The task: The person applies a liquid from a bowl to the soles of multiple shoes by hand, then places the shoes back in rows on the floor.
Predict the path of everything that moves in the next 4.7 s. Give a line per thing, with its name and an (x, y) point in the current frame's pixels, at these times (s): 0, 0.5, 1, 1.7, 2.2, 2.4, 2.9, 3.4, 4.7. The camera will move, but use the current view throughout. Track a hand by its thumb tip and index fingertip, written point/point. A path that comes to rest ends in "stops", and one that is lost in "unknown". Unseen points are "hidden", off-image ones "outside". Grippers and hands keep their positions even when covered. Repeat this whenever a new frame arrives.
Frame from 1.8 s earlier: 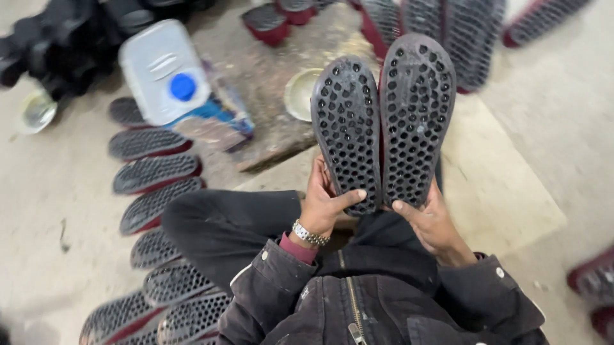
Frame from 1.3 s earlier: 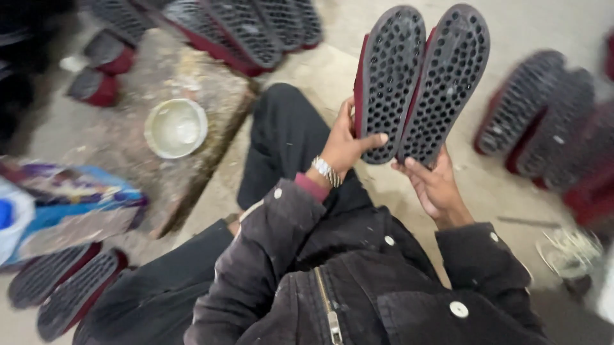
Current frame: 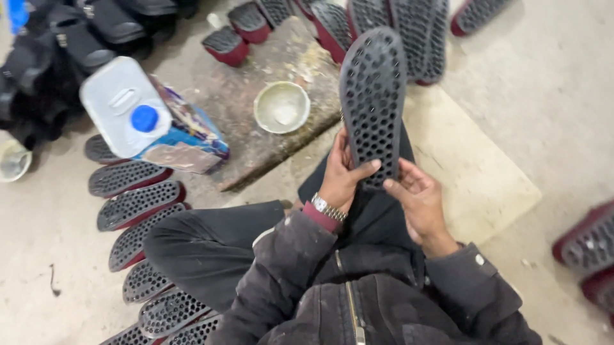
maroon sandal with gray perforated sole: (372, 105) (339, 116) (474, 119) outside hidden hidden hidden hidden hidden
left hand: (378, 162)/(358, 124) (352, 167)/(327, 134) (474, 167)/(457, 126) outside outside/(596, 144) (485, 153)/(469, 117) (183, 260)/(156, 251) outside outside
right hand: (383, 183)/(393, 159) (359, 185)/(367, 159) (459, 191)/(465, 177) outside outside (606, 121)/(532, 108) (191, 199)/(172, 216) outside outside

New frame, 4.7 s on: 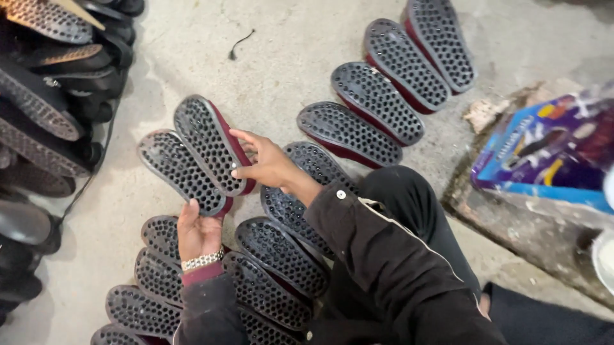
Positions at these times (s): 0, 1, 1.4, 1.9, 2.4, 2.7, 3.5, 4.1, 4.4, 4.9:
maroon sandal with gray perforated sole: (211, 144) outside outside outside outside outside outside outside outside outside
maroon sandal with gray perforated sole: (180, 172) (453, 254) outside outside outside outside outside outside outside outside
left hand: (191, 209)/(194, 201) (431, 343)/(422, 253) outside/(590, 315) outside outside outside outside outside outside outside
right hand: (235, 173)/(231, 128) outside outside outside outside outside outside outside outside outside

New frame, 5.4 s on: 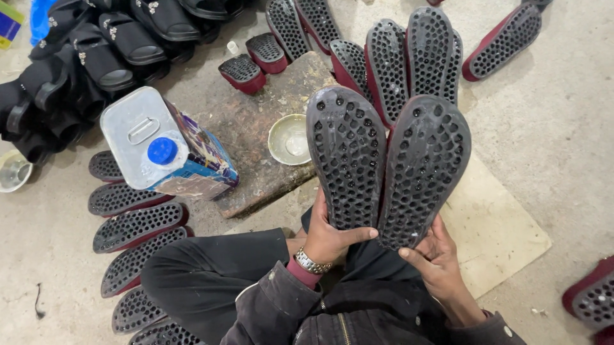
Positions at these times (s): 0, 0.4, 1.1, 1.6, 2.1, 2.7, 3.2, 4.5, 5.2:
maroon sandal with gray perforated sole: (422, 171) (419, 164) outside outside outside outside outside hidden hidden
maroon sandal with gray perforated sole: (346, 159) (353, 152) (550, 175) (585, 210) (594, 200) outside outside hidden hidden
left hand: (374, 230)/(343, 172) (379, 216)/(351, 167) (543, 234)/(509, 182) (579, 270)/(536, 210) (581, 252)/(553, 206) outside (604, 284)/(600, 246) outside outside
right hand: (399, 247)/(420, 199) (400, 242)/(426, 191) (557, 277)/(571, 264) outside (606, 268)/(606, 252) outside outside outside outside

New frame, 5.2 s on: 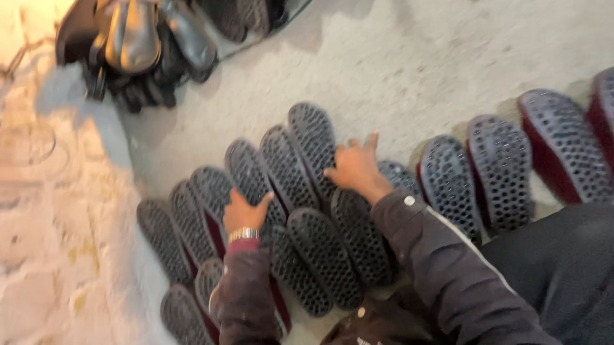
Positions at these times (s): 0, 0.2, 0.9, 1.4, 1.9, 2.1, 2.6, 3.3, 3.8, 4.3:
maroon sandal with gray perforated sole: (314, 149) (314, 149) (322, 128) (397, 109) outside outside outside outside outside outside
maroon sandal with gray perforated sole: (287, 168) (287, 168) (293, 147) (340, 112) (523, 160) (552, 208) (562, 253) (608, 279) (553, 256) (545, 238)
left hand: (272, 194)/(239, 198) (268, 195)/(229, 182) (310, 167)/(274, 152) (350, 152)/(339, 125) (518, 221)/(471, 157) (531, 274)/(514, 198) (524, 328)/(540, 253) outside/(564, 249) outside/(526, 250) (543, 338)/(512, 240)
right hand: (321, 172)/(342, 153) (327, 167)/(340, 149) (326, 154)/(336, 124) (404, 155)/(423, 124) (595, 288)/outside outside outside outside outside outside/(552, 260)

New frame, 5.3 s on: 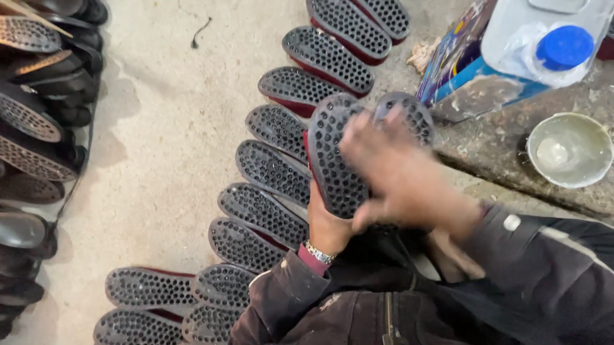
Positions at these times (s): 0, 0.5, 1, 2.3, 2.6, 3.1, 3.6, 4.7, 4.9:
maroon sandal with gray perforated sole: (403, 134) (400, 139) (389, 151) (399, 147) (401, 150) (400, 153) (404, 149) (392, 151) (389, 153)
left hand: (374, 213)/(327, 167) (377, 211)/(328, 164) (378, 207)/(328, 157) (370, 210)/(326, 165) (371, 213)/(327, 167) (371, 209)/(332, 165) (375, 212)/(333, 165) (374, 209)/(319, 160) (377, 208)/(312, 158)
right hand: (351, 216)/(351, 139) (370, 233)/(379, 148) (368, 197)/(384, 123) (317, 205)/(331, 139) (316, 200)/(333, 140) (342, 208)/(362, 153) (403, 204)/(384, 161) (385, 202)/(402, 180) (380, 203)/(398, 177)

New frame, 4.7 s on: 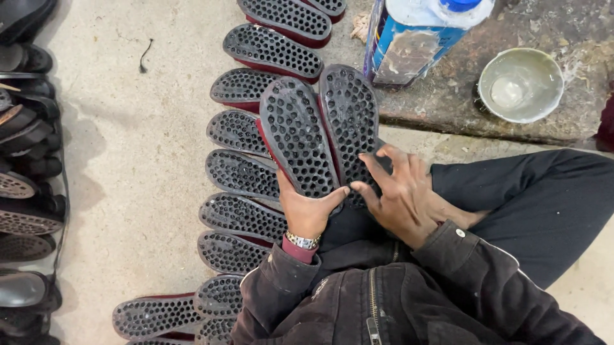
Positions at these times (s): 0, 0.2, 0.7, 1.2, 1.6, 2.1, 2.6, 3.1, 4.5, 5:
maroon sandal with gray perforated sole: (349, 129) (346, 132) (353, 152) (459, 159) (485, 157) (473, 156) (486, 158) (508, 162) outside outside
maroon sandal with gray perforated sole: (297, 139) (295, 141) (287, 160) (376, 157) (400, 150) (400, 145) (422, 139) (452, 142) outside outside
left hand: (347, 190)/(282, 156) (348, 189)/(275, 154) (351, 212)/(276, 168) (421, 227)/(368, 164) (440, 224)/(390, 157) (442, 223)/(397, 157) (451, 222)/(415, 143) (475, 227)/(441, 143) outside outside
right hand: (353, 181)/(366, 156) (348, 183)/(360, 154) (362, 231)/(382, 171) (428, 232)/(453, 184) (443, 231)/(476, 187) (441, 236)/(485, 187) (449, 246)/(503, 197) (465, 246)/(514, 199) outside outside

